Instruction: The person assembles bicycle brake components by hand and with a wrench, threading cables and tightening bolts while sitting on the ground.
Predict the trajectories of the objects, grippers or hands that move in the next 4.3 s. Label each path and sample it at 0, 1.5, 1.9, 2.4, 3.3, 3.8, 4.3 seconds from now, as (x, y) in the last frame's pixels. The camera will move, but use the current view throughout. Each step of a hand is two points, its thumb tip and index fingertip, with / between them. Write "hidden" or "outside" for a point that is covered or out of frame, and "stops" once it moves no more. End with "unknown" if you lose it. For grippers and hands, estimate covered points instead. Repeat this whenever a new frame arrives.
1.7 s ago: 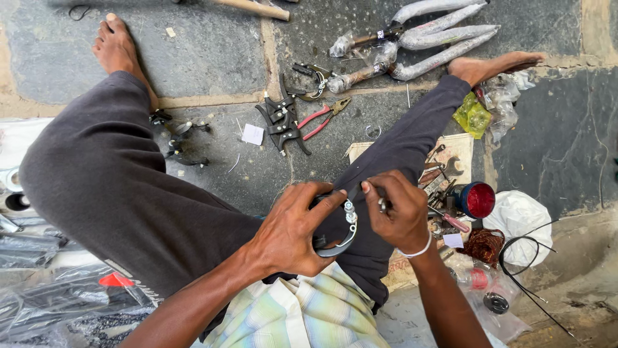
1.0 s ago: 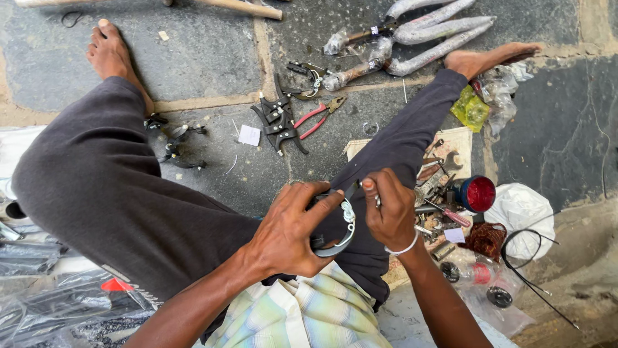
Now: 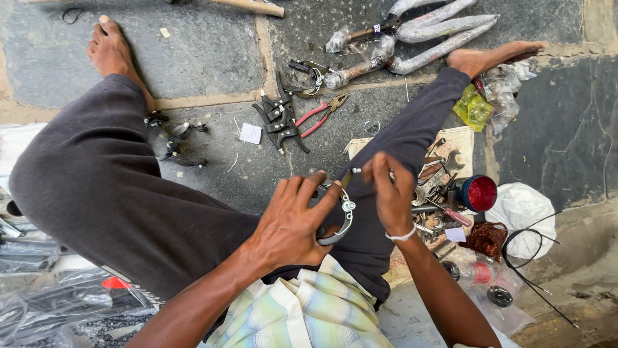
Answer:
black and silver brake caliper: (342, 215) (331, 190) (325, 188) (328, 187) (334, 190) (339, 188) (331, 187)
small silver wrench: (384, 175) (365, 177) (366, 164) (389, 152) (377, 174) (389, 167) (371, 206)
left hand: (332, 234)/(339, 185) (326, 220)/(337, 183) (327, 218)/(335, 183) (327, 217)/(339, 181) (332, 224)/(343, 184) (338, 224)/(345, 177) (340, 218)/(338, 168)
right hand: (371, 163)/(369, 175) (367, 174)/(349, 166) (373, 178)/(353, 169) (390, 161)/(369, 157) (384, 181)/(367, 171) (385, 181)/(374, 164) (357, 178)/(346, 196)

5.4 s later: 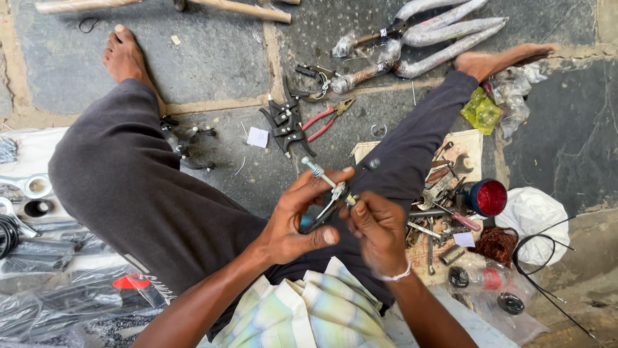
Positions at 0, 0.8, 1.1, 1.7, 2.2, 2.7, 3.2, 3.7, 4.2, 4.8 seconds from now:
black and silver brake caliper: (337, 195) (329, 194) (301, 192) (326, 246) (297, 262) (290, 257) (292, 255) (294, 256) stops
small silver wrench: (365, 224) hidden hidden (346, 239) (315, 258) (320, 246) (333, 231) (324, 248) (332, 222) (345, 231)
left hand: (331, 234)/(341, 169) (310, 185)/(322, 167) (294, 167)/(316, 163) (338, 260)/(334, 229) (277, 225)/(308, 246) (268, 223)/(306, 231) (278, 219)/(303, 230) (283, 217)/(306, 236) (293, 221)/(315, 241) (292, 224)/(315, 242)
right hand: (360, 202)/(348, 213) (337, 193)/(330, 186) (354, 182)/(346, 166) (356, 248)/(352, 243) (316, 249)/(306, 241) (317, 246)/(308, 226) (314, 244)/(312, 228) (308, 245)/(309, 234) (353, 231)/(328, 226) (342, 238)/(336, 230)

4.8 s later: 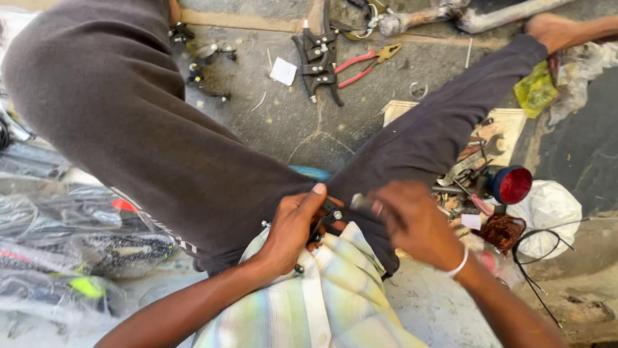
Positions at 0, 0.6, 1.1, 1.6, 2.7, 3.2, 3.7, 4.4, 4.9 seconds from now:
small silver wrench: (375, 207) (354, 223) (360, 216) (363, 214) (352, 220) (359, 212) (362, 209) (352, 212) (365, 201)
left hand: (317, 189)/(337, 211) (316, 187)/(336, 209) (324, 190)/(340, 215) (329, 189)/(342, 216) (322, 182)/(337, 204) (326, 185)/(340, 212) (329, 185)/(342, 213) (319, 182)/(333, 204) (318, 179)/(327, 208)
right hand: (370, 214)/(364, 205) (343, 218)/(344, 221) (352, 223)/(362, 218) (366, 225)/(375, 221) (342, 215)/(345, 229) (350, 219)/(373, 217) (356, 221)/(367, 214) (335, 212)/(345, 210) (357, 212)/(366, 201)

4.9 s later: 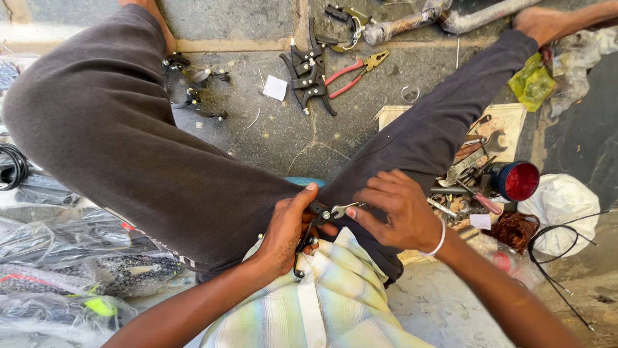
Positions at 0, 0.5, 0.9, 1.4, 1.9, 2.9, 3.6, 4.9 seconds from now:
black and silver brake caliper: (312, 226) (316, 233) (316, 231) (305, 205) (304, 191) (318, 230) (311, 228) (315, 223)
small silver wrench: (357, 205) (348, 211) (348, 213) (346, 198) (327, 211) (351, 223) (329, 216) (343, 213)
left hand: (310, 185)/(322, 214) (324, 194)/(330, 229) (314, 192)/(329, 225) (275, 152)/(287, 192) (294, 169)/(319, 185) (326, 205)/(327, 232) (297, 177)/(323, 209) (304, 179)/(329, 203)
right hand: (350, 217)/(358, 205) (344, 227)/(360, 211) (331, 218)/(350, 208) (344, 201)/(336, 198) (332, 215)/(332, 201) (360, 231)/(347, 220) (327, 223)/(324, 207) (327, 209)/(330, 201)

